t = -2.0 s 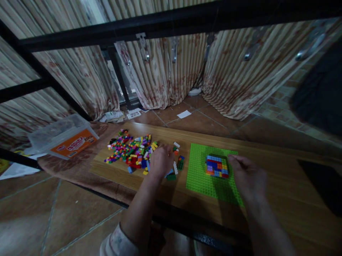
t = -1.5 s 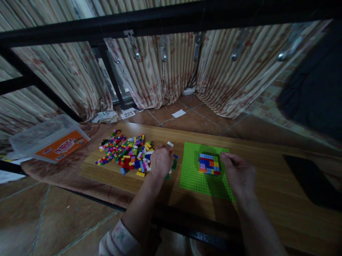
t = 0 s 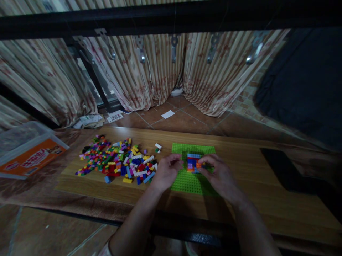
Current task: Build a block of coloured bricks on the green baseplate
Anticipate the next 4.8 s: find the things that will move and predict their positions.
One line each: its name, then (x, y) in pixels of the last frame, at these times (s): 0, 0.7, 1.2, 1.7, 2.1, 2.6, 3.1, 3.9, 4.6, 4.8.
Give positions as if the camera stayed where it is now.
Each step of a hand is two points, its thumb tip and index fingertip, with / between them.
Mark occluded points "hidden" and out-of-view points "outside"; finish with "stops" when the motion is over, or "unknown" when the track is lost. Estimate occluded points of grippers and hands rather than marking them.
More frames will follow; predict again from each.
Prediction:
left hand: (183, 162)/(184, 158) (186, 165)/(189, 160) (190, 168)/(196, 164) (190, 171)/(198, 167) (190, 173)/(197, 168) (191, 175)/(193, 167) (190, 177)/(194, 167) (143, 157)/(148, 155) (150, 155)/(155, 151) (153, 154)/(158, 149)
right hand: (199, 167)/(197, 165) (196, 165)/(196, 163) (203, 162)/(203, 162) (199, 165)/(201, 162) (199, 165)/(200, 162) (200, 166)/(199, 163) (211, 157)/(209, 156) (207, 155)/(206, 155) stops

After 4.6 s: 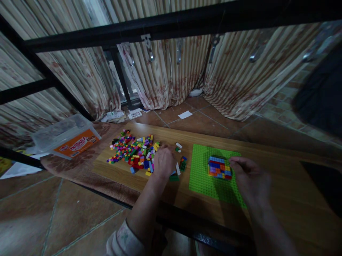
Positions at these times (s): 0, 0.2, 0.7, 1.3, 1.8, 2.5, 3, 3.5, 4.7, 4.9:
dark green brick: (174, 178) (174, 178) (174, 178) (174, 178) (175, 178) (187, 169) (187, 169) (184, 172) stops
left hand: (172, 152)/(176, 149) (174, 152)/(179, 147) (174, 153)/(176, 150) (167, 158)/(173, 154) (167, 157)/(175, 153) (170, 158)/(177, 154) (169, 156)/(174, 153) (169, 152)/(171, 150) (134, 154)/(137, 153) (137, 165)/(141, 163)
right hand: (232, 161)/(229, 160) (233, 162)/(230, 160) (230, 161)/(227, 160) (181, 177)/(174, 173) (177, 180)/(174, 178) (191, 174)/(187, 167) (190, 173)/(188, 168) (185, 178)/(184, 168) (184, 178)/(184, 171) (184, 176)/(183, 168)

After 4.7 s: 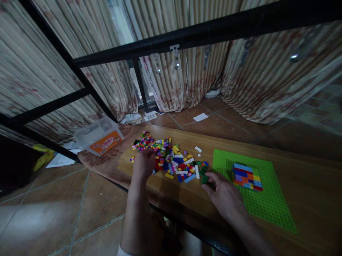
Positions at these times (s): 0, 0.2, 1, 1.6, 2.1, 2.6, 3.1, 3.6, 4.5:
small light blue brick: hidden hidden hidden hidden (184, 162) (219, 174) hidden hidden hidden
left hand: (156, 155)/(158, 154) (158, 166)/(162, 163) unknown
right hand: (206, 183)/(204, 176) (206, 181)/(204, 173) (206, 178)/(205, 173) (206, 177)/(204, 174) (205, 177)/(201, 170) (220, 181)/(216, 171) (214, 181)/(210, 177) (210, 181)/(206, 178) (209, 182)/(205, 179)

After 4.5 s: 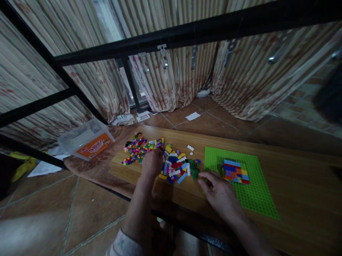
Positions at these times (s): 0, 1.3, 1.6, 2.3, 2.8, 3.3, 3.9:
small lime green brick: hidden hidden hidden (224, 171) (234, 171) (245, 170) (239, 175)
left hand: (160, 157)/(162, 156) (154, 161)/(157, 154) (155, 160)/(159, 155) (227, 175)/(229, 167) (244, 181)/(241, 174) (239, 182)/(240, 169) (221, 172)/(220, 159)
right hand: (201, 180)/(197, 177) (201, 181)/(196, 180) (201, 181)/(196, 181) (255, 166)/(249, 163) (266, 168)/(256, 165) (254, 170)/(250, 167) (240, 169)/(247, 165)

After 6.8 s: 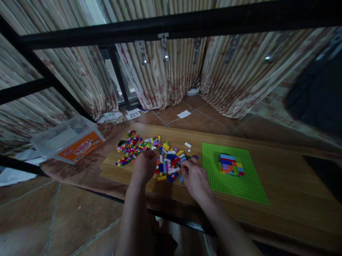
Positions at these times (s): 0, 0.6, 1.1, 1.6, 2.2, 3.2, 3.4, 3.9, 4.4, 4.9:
long white brick: (174, 170) hidden hidden hidden (208, 163) (232, 169) (229, 169) (229, 169) (228, 169) (232, 172)
left hand: (156, 157)/(159, 155) (162, 160)/(165, 157) (165, 161)/(167, 159) (164, 162)/(165, 160) (204, 164)/(210, 164) (227, 168)/(232, 170) (226, 168)/(231, 170) (225, 166)/(229, 166) (224, 166)/(224, 162) (222, 170)/(228, 171)
right hand: (184, 168)/(179, 167) (175, 171)/(169, 167) (178, 169)/(173, 166) (179, 168)/(174, 166) (230, 153)/(225, 151) (238, 157)/(237, 156) (230, 162)/(235, 156) (229, 164)/(235, 156) (231, 162)/(236, 155) (244, 156)/(236, 157)

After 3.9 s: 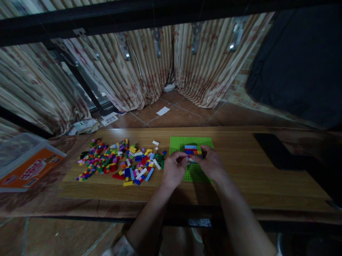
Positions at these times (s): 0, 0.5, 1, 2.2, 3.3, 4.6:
dark green brick: (163, 165) (163, 165) (163, 165) (163, 165) (163, 164) (200, 143)
left hand: (186, 158)/(189, 158) (186, 158)/(187, 155) (185, 163)/(190, 162) (107, 152)/(105, 149) (121, 151)/(120, 149) (177, 165)/(182, 164)
right hand: (192, 155)/(198, 146) (194, 153)/(199, 145) (202, 146)/(198, 148) (186, 155)/(193, 145) (162, 168)/(158, 158) (200, 146)/(199, 140)

